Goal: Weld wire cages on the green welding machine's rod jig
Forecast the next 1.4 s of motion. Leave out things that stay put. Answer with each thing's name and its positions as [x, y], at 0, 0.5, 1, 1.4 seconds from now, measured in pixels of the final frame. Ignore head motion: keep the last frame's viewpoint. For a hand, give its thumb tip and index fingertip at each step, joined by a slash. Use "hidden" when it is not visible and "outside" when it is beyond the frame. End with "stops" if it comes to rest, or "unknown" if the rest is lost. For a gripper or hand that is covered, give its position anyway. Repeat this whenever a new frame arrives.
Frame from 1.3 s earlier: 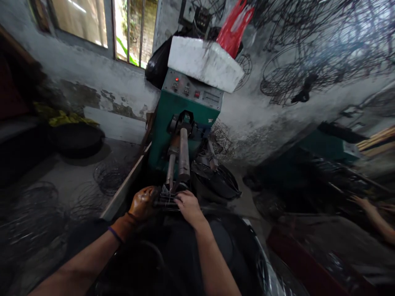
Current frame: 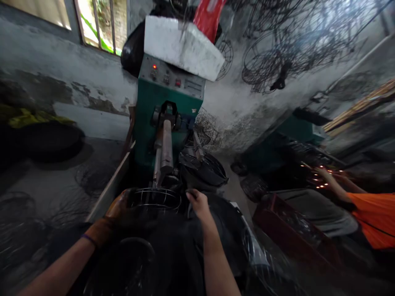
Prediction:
left hand: [140, 203]/[137, 194] [135, 208]/[134, 196] [137, 210]/[144, 193] [145, 203]/[147, 193]
right hand: [187, 193]/[183, 192] [169, 202]/[166, 201] [160, 203]/[159, 204] [162, 200]/[162, 203]

